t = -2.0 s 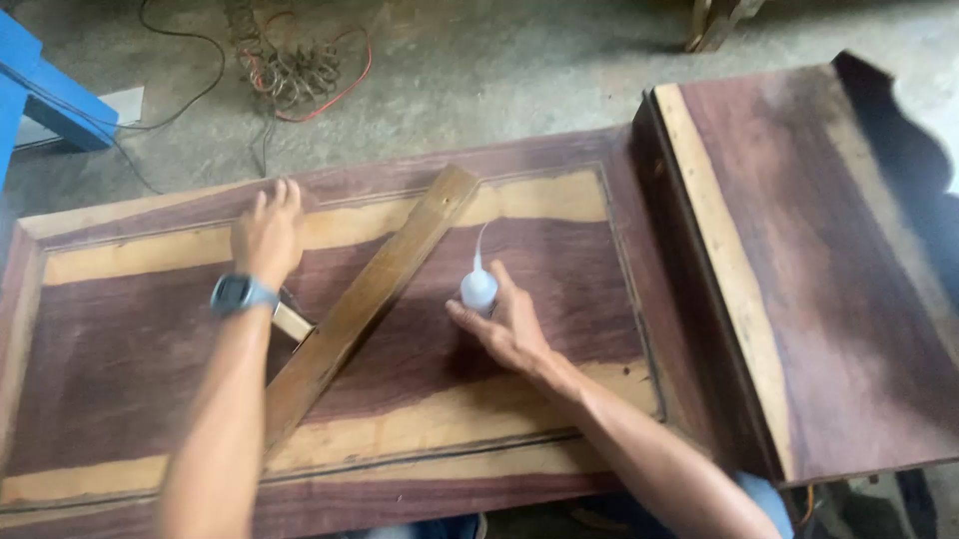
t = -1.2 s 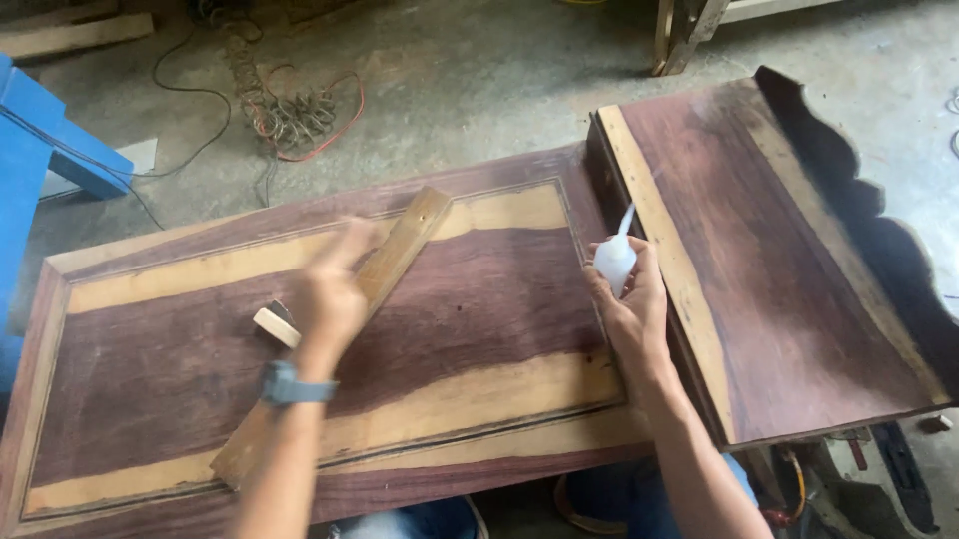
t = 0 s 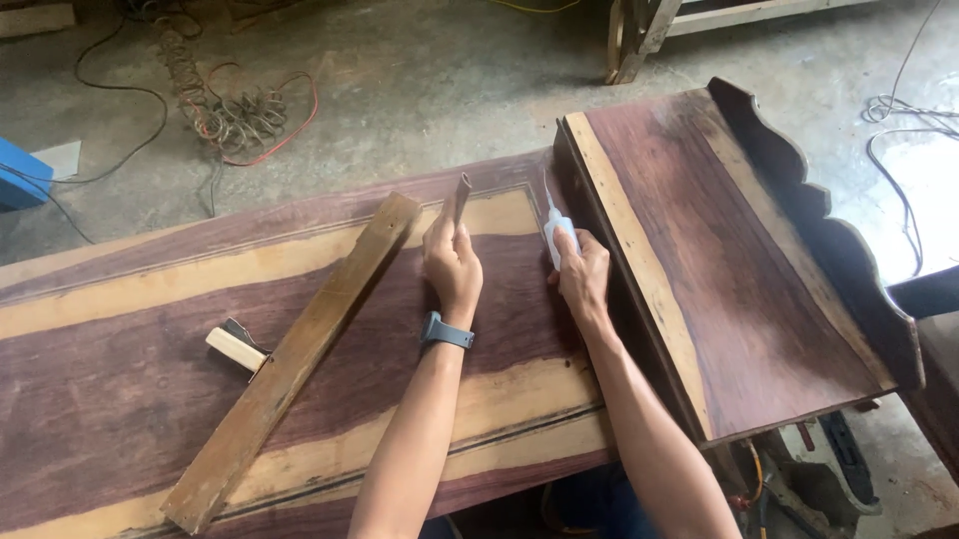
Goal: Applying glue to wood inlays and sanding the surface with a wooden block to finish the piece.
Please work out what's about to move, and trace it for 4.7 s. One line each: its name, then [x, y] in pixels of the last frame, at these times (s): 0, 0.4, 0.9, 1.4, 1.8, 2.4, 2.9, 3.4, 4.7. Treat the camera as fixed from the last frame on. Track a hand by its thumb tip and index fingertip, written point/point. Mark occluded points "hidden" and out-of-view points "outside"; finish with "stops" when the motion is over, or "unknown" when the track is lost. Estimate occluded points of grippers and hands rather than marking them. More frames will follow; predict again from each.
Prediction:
white plastic glue bottle with thin nozzle: [560, 238] [556, 233] [555, 230] [554, 232] [554, 230] [554, 231] [552, 230] [554, 231] [450, 270]
folded brown sandpaper pad: [460, 201] [461, 199] [462, 198] [464, 200] [466, 199] [466, 201] [466, 199] [466, 201] [478, 235]
left hand: [458, 230]/[450, 196] [459, 227]/[451, 196] [462, 225]/[454, 194] [461, 222]/[456, 193] [461, 225]/[456, 193] [460, 226]/[455, 194] [460, 226]/[455, 194] [460, 226]/[455, 195] [461, 234]/[462, 232]
right hand: [558, 230]/[554, 235] [554, 225]/[551, 236] [556, 224]/[551, 235] [555, 223]/[551, 235] [555, 222]/[551, 234] [556, 224]/[551, 236] [554, 223]/[551, 235] [556, 224]/[552, 234] [497, 284]/[488, 218]

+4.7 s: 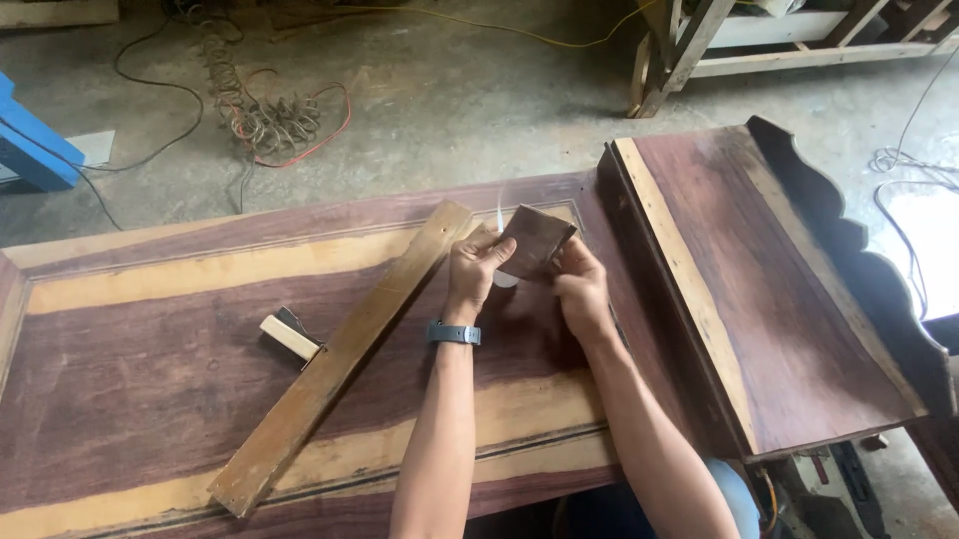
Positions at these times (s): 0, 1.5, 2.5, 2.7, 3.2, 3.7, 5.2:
white plastic glue bottle with thin nozzle: [505, 274] [494, 244] [499, 246] [499, 247] [504, 249] [495, 251] [488, 251]
folded brown sandpaper pad: [533, 243] [567, 223] [562, 226] [565, 199] [564, 220] [571, 196] [567, 190]
left hand: [520, 240]/[520, 239] [498, 253]/[523, 237] [500, 260]/[525, 241] [501, 261]/[525, 242] [510, 265]/[535, 252] [504, 272]/[525, 260] [502, 263]/[523, 258]
right hand: [547, 292]/[543, 228] [558, 233]/[578, 200] [570, 233]/[568, 211] [568, 214]/[573, 188] [565, 232]/[564, 216] [565, 201]/[569, 190] [563, 193]/[569, 195]

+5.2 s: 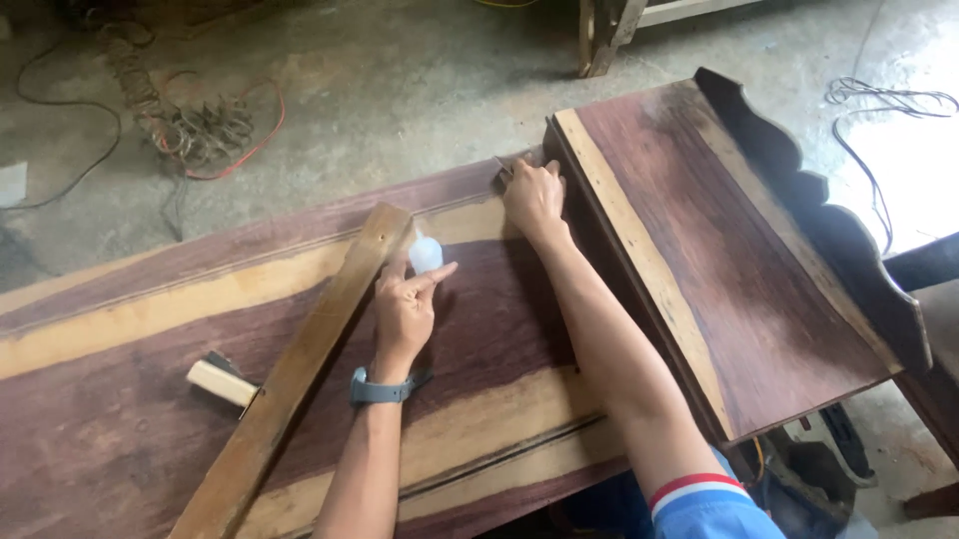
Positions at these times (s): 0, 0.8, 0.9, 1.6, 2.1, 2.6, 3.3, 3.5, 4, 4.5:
white plastic glue bottle with thin nozzle: [426, 256] [419, 250] [418, 245] [423, 251] [421, 246] [418, 256] [410, 279] [405, 279] [419, 279] [419, 279]
folded brown sandpaper pad: [511, 172] [515, 168] [505, 185] [513, 166] [500, 188] [515, 162] [523, 160] [506, 196] [511, 235] [539, 293]
left hand: [441, 268]/[462, 260] [432, 265]/[453, 260] [431, 265]/[453, 258] [435, 269]/[456, 265] [433, 268]/[455, 264] [428, 273]/[451, 270] [420, 299]/[441, 300] [418, 297]/[438, 298] [391, 306]/[415, 319] [516, 311]/[526, 278]
right hand: [507, 176]/[514, 177] [514, 195]/[516, 192] [499, 204]/[514, 180] [503, 195]/[513, 187] [497, 212]/[508, 178] [504, 177]/[509, 180] [518, 182]/[517, 183] [503, 217]/[505, 186] [512, 258]/[512, 226] [523, 336]/[519, 285]

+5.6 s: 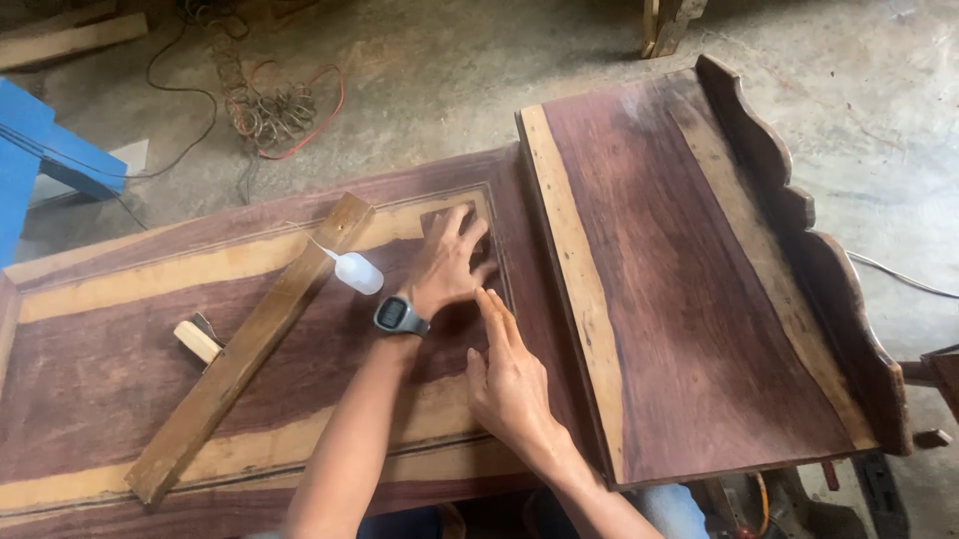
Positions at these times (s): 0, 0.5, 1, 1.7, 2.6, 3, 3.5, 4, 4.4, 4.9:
white plastic glue bottle with thin nozzle: [358, 273] [358, 273] [358, 273] [358, 273] [358, 273] [358, 273] [378, 259] [514, 287] [521, 285] [525, 274]
folded brown sandpaper pad: [447, 225] [473, 214] [464, 214] [462, 194] [481, 316] [451, 289] [461, 284] [434, 265] stops
left hand: [494, 266]/[487, 226] [461, 237]/[473, 189] [489, 234]/[496, 209] [483, 213]/[488, 194] [461, 330]/[495, 295] [435, 312]/[430, 269] [437, 315]/[450, 292] [424, 294]/[449, 249] [425, 290]/[440, 248] [423, 289]/[436, 250]
right hand: [477, 357]/[481, 293] [459, 360]/[465, 300] [463, 357]/[472, 294] [478, 355]/[486, 295] [495, 330]/[499, 297] [339, 292]/[416, 217] [365, 286]/[388, 245] [497, 301]/[534, 290] [509, 287]/[538, 283] [513, 278]/[541, 269]

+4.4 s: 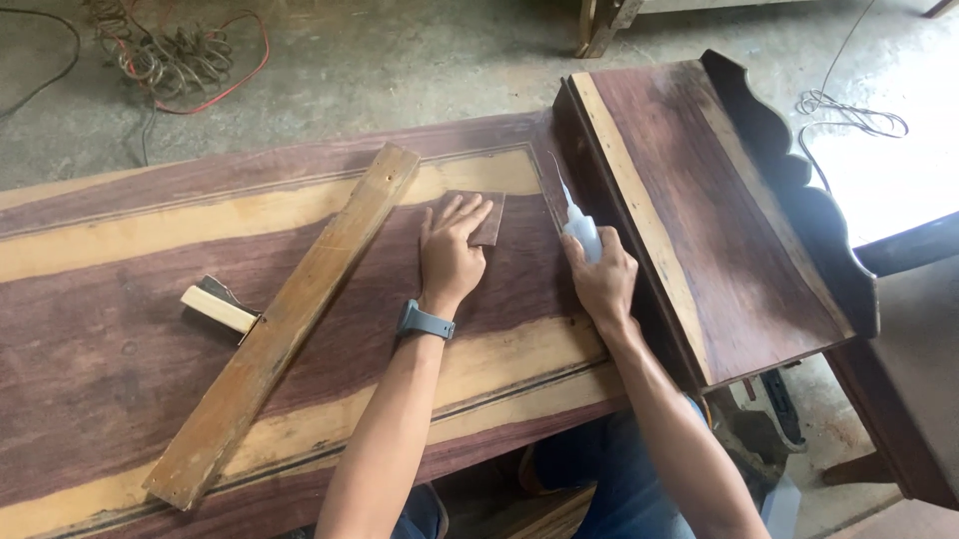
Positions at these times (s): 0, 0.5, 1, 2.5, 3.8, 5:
white plastic glue bottle with thin nozzle: [581, 235] [573, 229] [572, 231] [573, 234] [579, 256] [595, 298]
right hand: [567, 239]/[588, 236] [559, 233]/[581, 225] [559, 236]/[580, 226] [561, 238]/[581, 231] [567, 260]/[587, 251] [581, 300]/[601, 291]

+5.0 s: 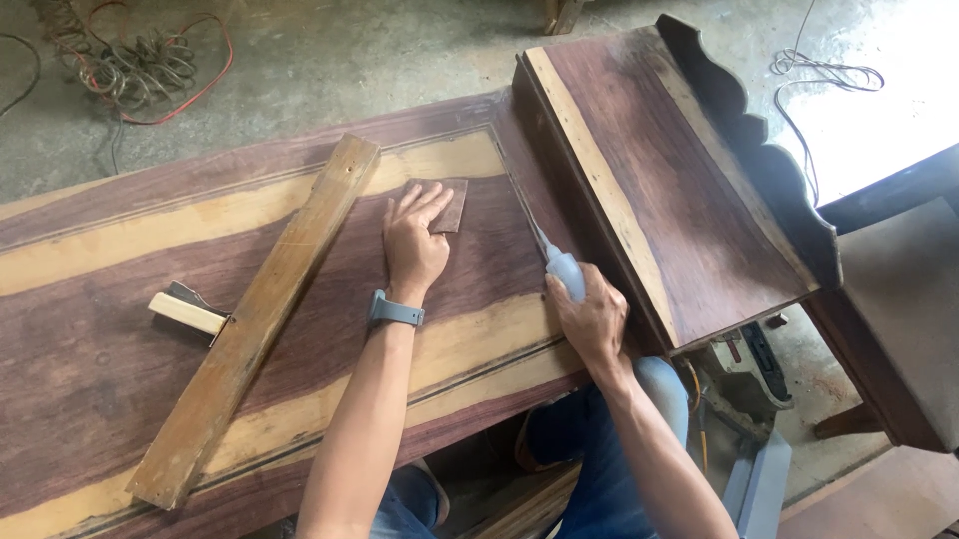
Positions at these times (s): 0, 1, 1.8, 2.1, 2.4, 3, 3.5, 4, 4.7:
white plastic glue bottle with thin nozzle: [565, 274] [558, 260] [549, 235] [544, 223] [546, 227] [554, 247] [576, 263] [576, 279] [584, 289]
folded brown sandpaper pad: [444, 205] [443, 206] [445, 206] [445, 206] [445, 206] [444, 207] [483, 236] [480, 174] [467, 144]
left hand: [431, 237]/[453, 194] [427, 238]/[452, 194] [427, 237]/[452, 195] [428, 238]/[453, 195] [427, 237]/[452, 193] [427, 238]/[453, 194] [483, 263]/[516, 233] [499, 204]/[504, 172] [476, 164]/[486, 142]
right hand: [551, 277]/[572, 266] [544, 264]/[564, 253] [537, 242]/[557, 233] [533, 230]/[551, 222] [532, 235]/[553, 227] [542, 254]/[561, 244] [565, 264]/[578, 249] [569, 287]/[573, 270] [584, 300]/[579, 282]

